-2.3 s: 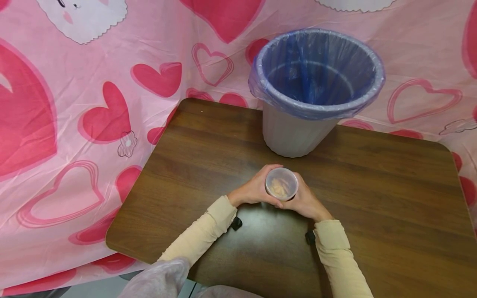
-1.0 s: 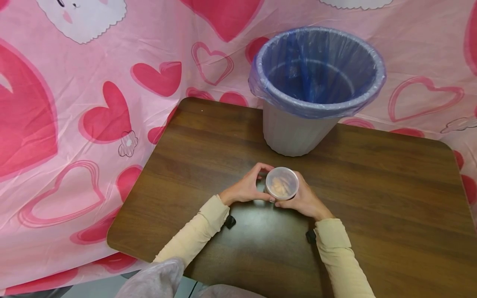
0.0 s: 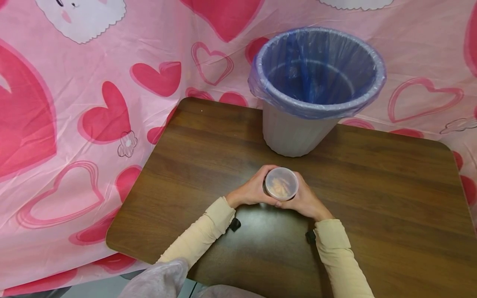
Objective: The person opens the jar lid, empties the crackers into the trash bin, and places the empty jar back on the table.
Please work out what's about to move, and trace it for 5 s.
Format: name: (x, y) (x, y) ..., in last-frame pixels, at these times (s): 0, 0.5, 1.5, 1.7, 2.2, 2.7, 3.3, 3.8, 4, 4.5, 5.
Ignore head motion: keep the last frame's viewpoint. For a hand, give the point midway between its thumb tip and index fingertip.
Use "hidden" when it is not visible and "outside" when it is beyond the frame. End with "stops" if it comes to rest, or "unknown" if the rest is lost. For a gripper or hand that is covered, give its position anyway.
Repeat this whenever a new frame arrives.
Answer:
translucent round jar lid: (282, 183) (282, 183) (281, 183) (281, 183) (282, 182) (282, 182) (282, 182) (282, 182) (281, 182) (277, 180) (270, 178)

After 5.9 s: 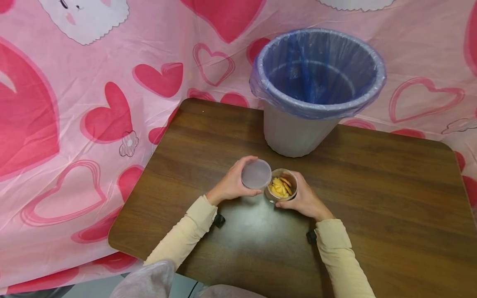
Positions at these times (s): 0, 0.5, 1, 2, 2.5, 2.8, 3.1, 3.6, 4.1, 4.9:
translucent round jar lid: (256, 174) (246, 174) (240, 173) (232, 169) (229, 166) stops
left hand: (259, 176) (249, 175) (241, 174) (234, 171) (231, 167) stops

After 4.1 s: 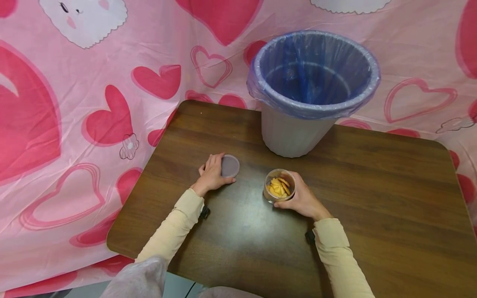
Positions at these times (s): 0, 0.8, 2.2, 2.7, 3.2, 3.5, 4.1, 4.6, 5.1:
left hand: (229, 166) (228, 167) (222, 145) (225, 118) (239, 72) (250, 53) (266, 54) (269, 56) (271, 58)

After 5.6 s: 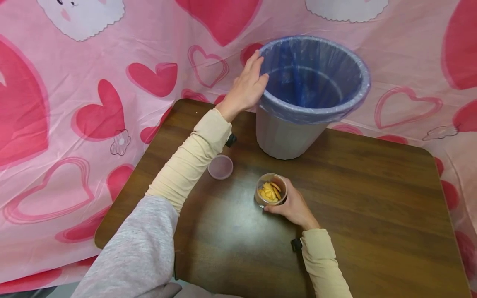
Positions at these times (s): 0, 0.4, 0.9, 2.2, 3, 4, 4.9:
clear plastic jar of crackers: (271, 191) (270, 192) (273, 190) (291, 179) (318, 166) (360, 140) (389, 101)
right hand: (270, 194) (271, 194) (274, 191) (291, 179) (317, 166) (362, 134) (390, 93)

